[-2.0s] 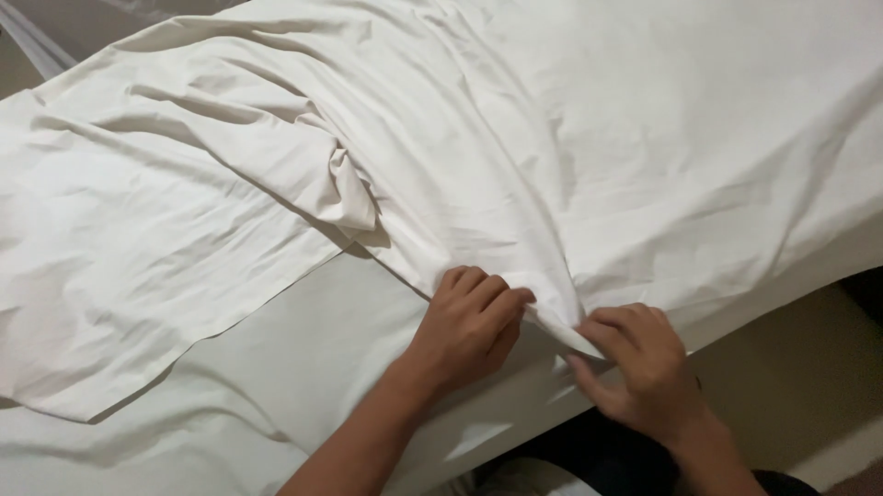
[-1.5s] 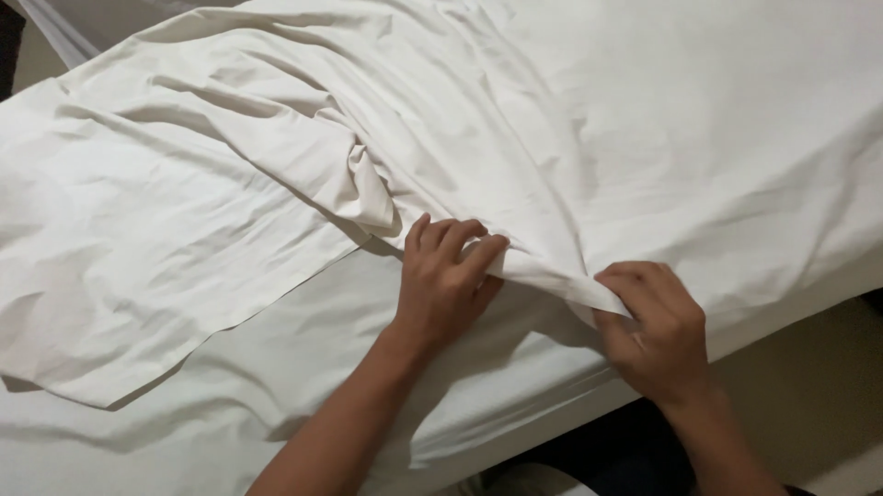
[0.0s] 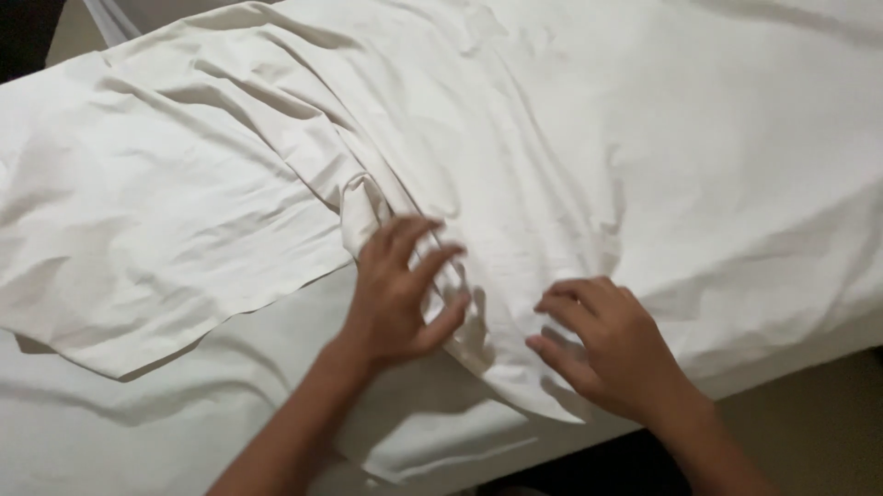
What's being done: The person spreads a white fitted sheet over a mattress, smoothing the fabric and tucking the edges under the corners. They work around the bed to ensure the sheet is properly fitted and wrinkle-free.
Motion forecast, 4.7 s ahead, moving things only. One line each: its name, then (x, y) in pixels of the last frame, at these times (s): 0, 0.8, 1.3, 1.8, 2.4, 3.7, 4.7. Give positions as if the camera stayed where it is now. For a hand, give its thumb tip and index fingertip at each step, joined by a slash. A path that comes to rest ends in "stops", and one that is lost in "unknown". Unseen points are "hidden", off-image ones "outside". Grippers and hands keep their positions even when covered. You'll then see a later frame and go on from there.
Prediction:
white bed sheet: (490, 179) (415, 142) (415, 132) (406, 139) (387, 160) (315, 181) (317, 213)
left hand: (461, 299)/(455, 253) (416, 247)/(408, 190) (417, 242)/(410, 192) (412, 238)/(408, 191) (419, 260)/(412, 209) (287, 316)/(293, 262) (292, 319)/(300, 267)
right hand: (536, 345)/(546, 311) (443, 253)/(462, 196) (447, 259)/(462, 200) (449, 252)/(458, 196) (430, 299)/(443, 252) (374, 320)/(396, 288) (385, 323)/(407, 280)

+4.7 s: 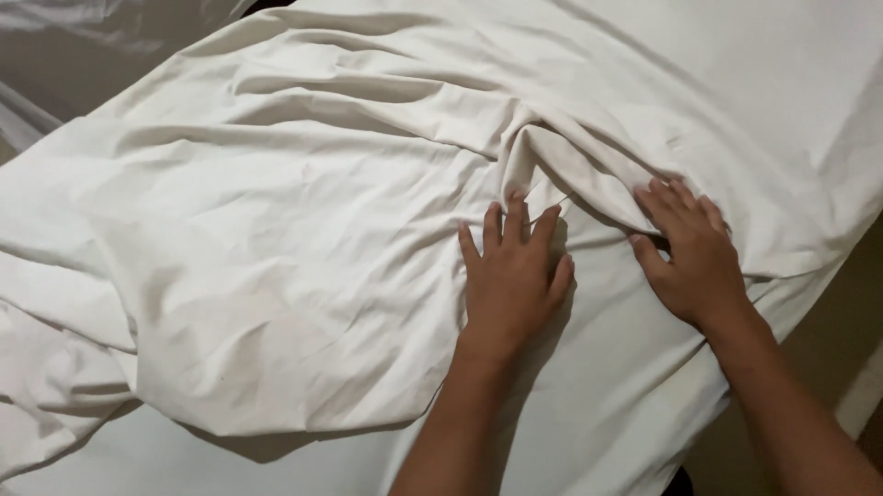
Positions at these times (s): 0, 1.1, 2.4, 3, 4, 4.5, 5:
white bed sheet: (524, 158) (537, 140) (536, 167) (533, 171) (540, 167) (541, 179) (545, 171)
left hand: (568, 263)/(552, 208) (566, 256)/(551, 209) (599, 258)/(612, 214) (591, 240)/(595, 237) (587, 263)/(620, 248) (635, 301)/(631, 300) (630, 318)/(633, 300)
right hand: (636, 237)/(640, 188) (647, 224)/(644, 209) (633, 262)/(633, 258) (649, 246)/(638, 228) (708, 250)/(692, 241) (701, 283)/(690, 261) (718, 292)/(689, 264)

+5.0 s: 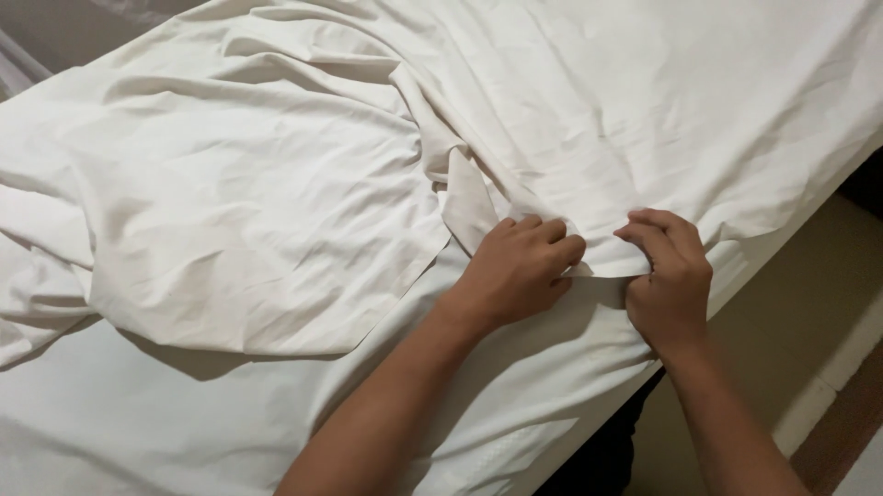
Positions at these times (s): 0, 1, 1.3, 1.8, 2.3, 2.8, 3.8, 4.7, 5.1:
white bed sheet: (497, 138) (505, 134) (511, 132) (509, 134) (509, 120) (529, 121) (524, 130) (493, 137) (476, 146)
left hand: (564, 278)/(567, 262) (572, 283)/(593, 218) (574, 284)/(590, 220) (573, 277)/(587, 220) (558, 271)/(584, 215) (550, 275)/(588, 236) (496, 278)/(524, 224) (416, 246)/(440, 205) (365, 300)/(408, 268)
right hand: (650, 262)/(624, 234) (642, 272)/(600, 214) (641, 271)/(600, 215) (645, 270)/(601, 214) (644, 272)/(601, 220) (660, 288)/(615, 238) (621, 317)/(593, 269) (612, 303)/(576, 246) (611, 312)/(577, 253)

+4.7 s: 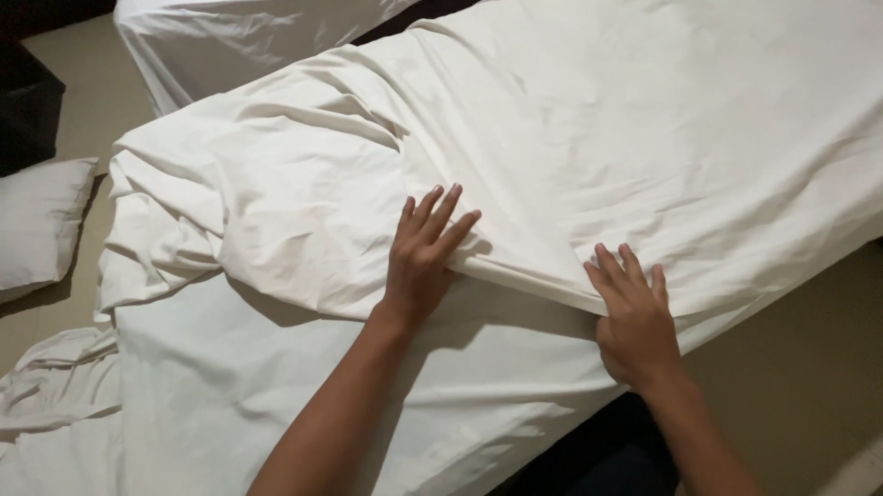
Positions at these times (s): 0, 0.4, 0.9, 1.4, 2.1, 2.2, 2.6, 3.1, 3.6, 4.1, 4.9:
white bed sheet: (524, 165) (510, 171) (486, 170) (455, 171) (441, 175) (433, 173) (411, 181) (408, 179) (433, 169) (434, 161) (416, 174)
left hand: (454, 245)/(476, 213) (409, 281)/(446, 259) (446, 304)/(480, 272) (433, 281)/(409, 211) (344, 288)/(358, 284) (323, 303)/(331, 301) (404, 307)/(390, 250) (394, 287)/(385, 247) (400, 301)/(393, 241) (406, 288)/(396, 244) (381, 279)/(386, 267)
right hand: (617, 315)/(590, 263) (617, 324)/(590, 269) (521, 320)/(499, 253) (496, 304)/(472, 259) (538, 273)/(508, 231) (538, 271)/(511, 231) (425, 324)/(417, 247) (444, 303)/(431, 228) (468, 298)/(433, 229) (474, 301)/(438, 234) (478, 305)/(458, 243)

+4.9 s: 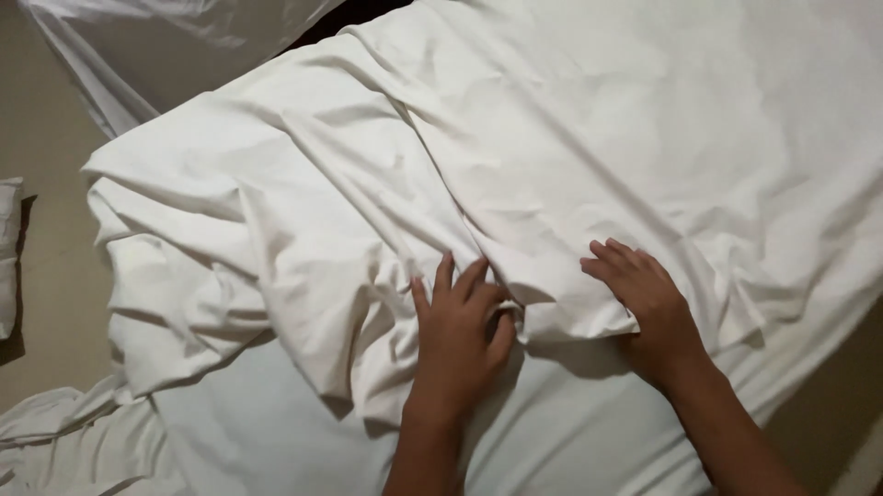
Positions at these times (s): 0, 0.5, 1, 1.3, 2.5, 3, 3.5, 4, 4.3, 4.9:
white bed sheet: (524, 186) (545, 207) (512, 224) (508, 234) (484, 282) (478, 336) (484, 350) (457, 368) (452, 377) (434, 390)
left hand: (505, 317)/(506, 302) (519, 335)/(526, 310) (458, 413)/(476, 367) (457, 421)/(470, 379) outside/(386, 472) outside outside outside outside outside
right hand: (611, 330)/(585, 263) (579, 380)/(569, 333) (584, 377)/(576, 336) (536, 410)/(528, 352) (603, 432)/(583, 373) outside/(563, 447) outside/(604, 483) outside outside outside

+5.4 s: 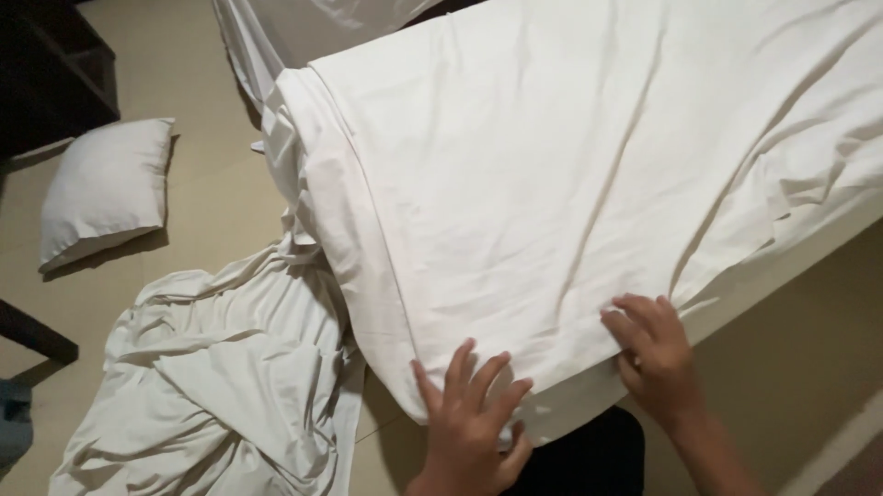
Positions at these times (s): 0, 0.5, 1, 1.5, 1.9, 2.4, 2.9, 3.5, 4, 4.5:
white bed sheet: (559, 179) (565, 175) (566, 183) (551, 192) (539, 195) (537, 194) (552, 199) (550, 199) (555, 197) (561, 194)
left hand: (523, 430)/(526, 385) (551, 393)/(546, 392) (525, 417)/(527, 402) (525, 439)/(532, 423) (463, 418)/(467, 405) (477, 456)/(482, 432) (517, 450)/(520, 438) (511, 464)/(515, 456) (549, 456)/(539, 447) (607, 390)/(608, 383)
right hand: (622, 333)/(605, 312) (641, 350)/(629, 339) (592, 378)/(591, 368) (608, 397)/(602, 381) (535, 408)/(532, 394) (545, 429)/(545, 417) (600, 408)/(587, 399) (620, 395)/(611, 383) (640, 394)/(625, 372) (714, 364)/(693, 350)

